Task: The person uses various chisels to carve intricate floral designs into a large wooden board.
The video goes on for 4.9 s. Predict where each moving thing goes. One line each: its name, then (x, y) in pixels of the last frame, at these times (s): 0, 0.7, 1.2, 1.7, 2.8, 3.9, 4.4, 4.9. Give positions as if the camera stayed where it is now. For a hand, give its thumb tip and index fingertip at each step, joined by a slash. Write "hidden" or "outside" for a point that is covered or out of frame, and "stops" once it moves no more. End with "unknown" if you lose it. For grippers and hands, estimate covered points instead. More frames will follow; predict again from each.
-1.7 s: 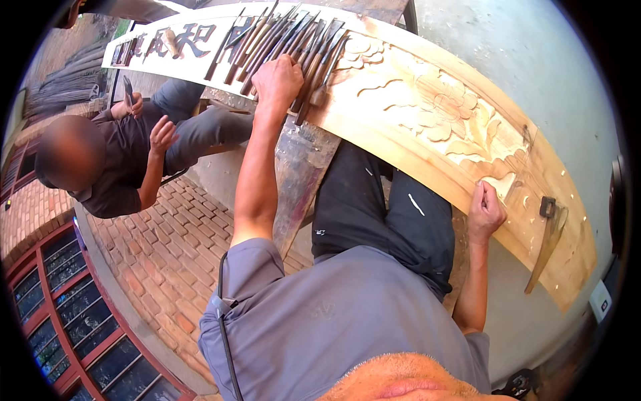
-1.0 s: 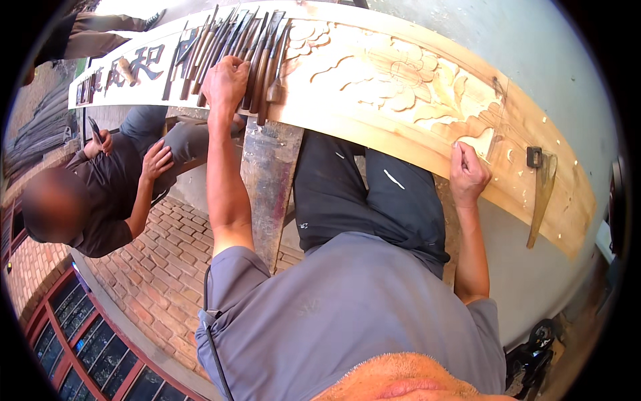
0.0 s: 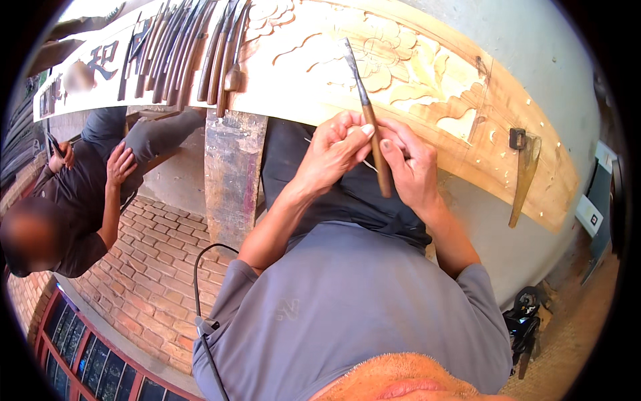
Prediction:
long curved gouge with wooden handle: (369, 116) (415, 120) (414, 123) (415, 122) (413, 117) (412, 123) (411, 117) (415, 115)
left hand: (370, 125)/(375, 130) (434, 161)/(418, 133) (437, 162)/(417, 132) (441, 149)/(419, 128) (447, 147)/(423, 130) (443, 156)/(425, 130) (452, 147)/(428, 124) (455, 137)/(432, 118)
right hand: (374, 144)/(377, 125) (433, 167)/(423, 149) (431, 164)/(434, 145) (436, 162)/(440, 148) (437, 157)/(454, 135) (431, 166)/(432, 150) (434, 164)/(433, 150) (437, 159)/(438, 148)

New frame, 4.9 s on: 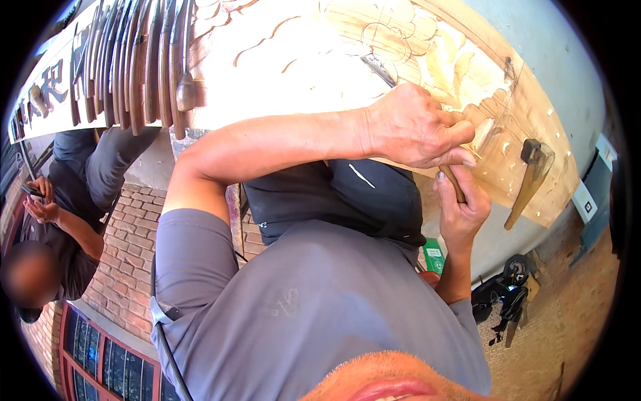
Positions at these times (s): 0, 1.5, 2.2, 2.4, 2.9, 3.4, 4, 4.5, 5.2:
long curved gouge with wooden handle: (421, 122) (410, 133) (409, 133) (403, 128) (415, 137) (414, 137) (413, 131) (415, 125) (410, 139)
left hand: (467, 164)/(442, 134) (439, 206)/(419, 159) (441, 213)/(422, 160) (441, 209)/(420, 157) (431, 212)/(422, 167) (438, 207)/(422, 161) (445, 187)/(427, 154) (450, 208)/(431, 166) (425, 185)/(407, 149)
right hand: (440, 176)/(443, 163) (420, 193)/(430, 168) (419, 190)/(421, 180) (414, 188)/(419, 173) (421, 195)/(432, 174) (426, 195)/(434, 171) (426, 185)/(425, 174) (432, 187)/(439, 172) (420, 195)/(426, 176)

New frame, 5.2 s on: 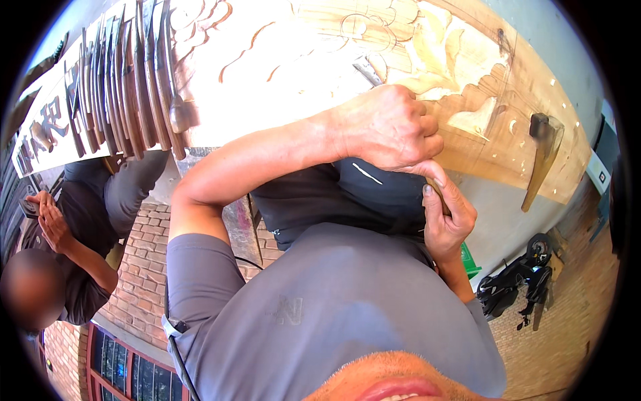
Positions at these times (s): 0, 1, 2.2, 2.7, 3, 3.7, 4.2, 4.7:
long curved gouge with wooden handle: (411, 129) (409, 121) (416, 127) (419, 122) (416, 123) (417, 114) (480, 114) (435, 125)
left hand: (431, 176)/(408, 141) (445, 153)/(410, 130) (440, 164)/(418, 135) (441, 155)/(417, 130) (442, 158)/(416, 131) (445, 150)/(417, 125) (411, 100)/(402, 80) (296, 16)/(283, 10)
right hand: (428, 186)/(431, 166) (432, 176)/(435, 153) (443, 182)/(444, 160) (444, 175)/(442, 150) (443, 176)/(441, 150) (445, 165)/(443, 142) (476, 173)/(488, 151) (454, 183)/(460, 160)

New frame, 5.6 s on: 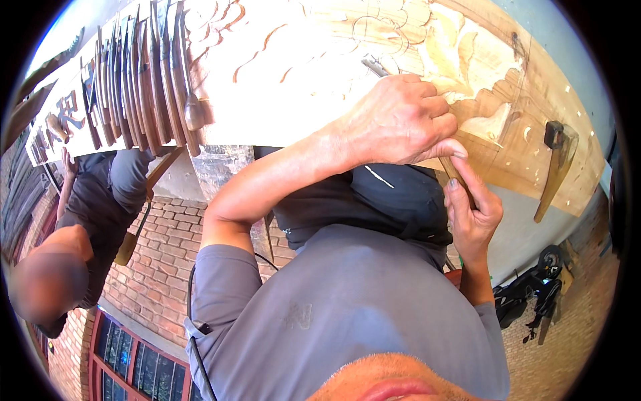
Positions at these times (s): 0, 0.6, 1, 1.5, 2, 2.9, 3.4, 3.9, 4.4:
long curved gouge with wooden handle: (428, 124) (424, 123) (423, 122) (459, 110) (457, 104) (433, 142) (432, 143) (430, 145) (425, 148)
left hand: (456, 157)/(428, 131) (457, 139)/(428, 124) (458, 136)/(428, 121) (485, 169)/(462, 137) (366, 48)/(352, 31) (459, 189)/(434, 156) (471, 180)/(435, 152) (466, 187)/(430, 159) (456, 192)/(423, 162)
right hand: (453, 183)/(454, 155) (443, 178)/(445, 151) (438, 173)/(441, 147) (467, 177)/(472, 156) (464, 171)/(474, 145) (453, 194)/(455, 176) (454, 192)/(458, 177) (448, 197)/(451, 185) (440, 202)/(445, 187)

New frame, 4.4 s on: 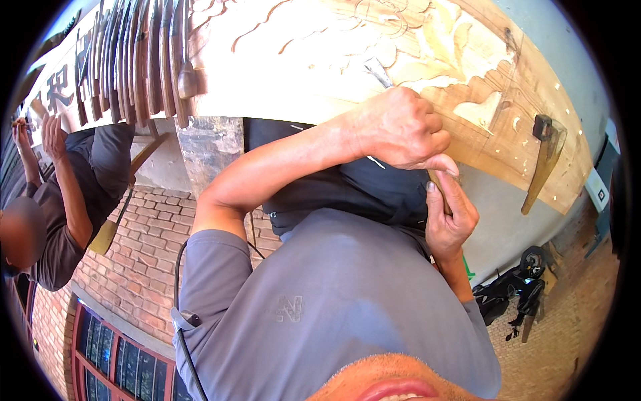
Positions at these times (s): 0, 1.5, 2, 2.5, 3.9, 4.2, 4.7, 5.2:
long curved gouge with wooden handle: (417, 129) (438, 119) (443, 114) (465, 107) (468, 72) (467, 73) (468, 92) (467, 92)
left hand: (448, 172)/(415, 141) (278, 180)/(261, 169) (306, 166)/(288, 160) (484, 143)/(511, 122) (499, 98)/(478, 76) (495, 93)/(473, 77) (492, 119)/(481, 99) (486, 125)/(481, 106)
right hand: (431, 184)/(437, 168) (446, 166)/(458, 146) (459, 163)/(467, 142) (497, 147)/(500, 130) (584, 92)/(532, 67) (581, 90)/(529, 67) (506, 134)/(511, 113) (505, 139)/(505, 115)

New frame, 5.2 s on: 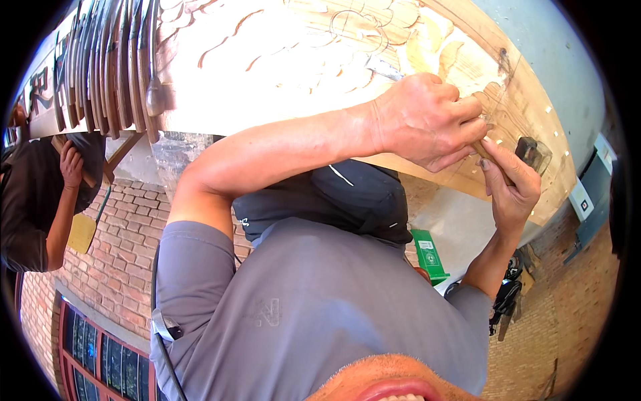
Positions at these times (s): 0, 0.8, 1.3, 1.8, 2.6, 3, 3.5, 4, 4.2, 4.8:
long curved gouge with wooden handle: (448, 111) (454, 89) (455, 87) (453, 90) (453, 74) (455, 83) (436, 113) (431, 126) (427, 126) (421, 142)
left hand: (463, 148)/(460, 129) (476, 121)/(464, 103) (469, 105)/(467, 98) (475, 123)/(469, 103) (476, 93)/(469, 83) (474, 99)/(477, 90) (465, 166)/(446, 132) (456, 187)/(439, 145) (460, 191)/(436, 145) (448, 191)/(434, 166)
right hand: (482, 162)/(485, 139) (497, 126)/(493, 103) (499, 118)/(492, 97) (496, 125)/(491, 104) (584, 100)/(529, 49) (564, 104)/(511, 71) (473, 164)/(475, 140) (464, 173)/(464, 155) (460, 172)/(460, 158) (450, 186)/(459, 174)

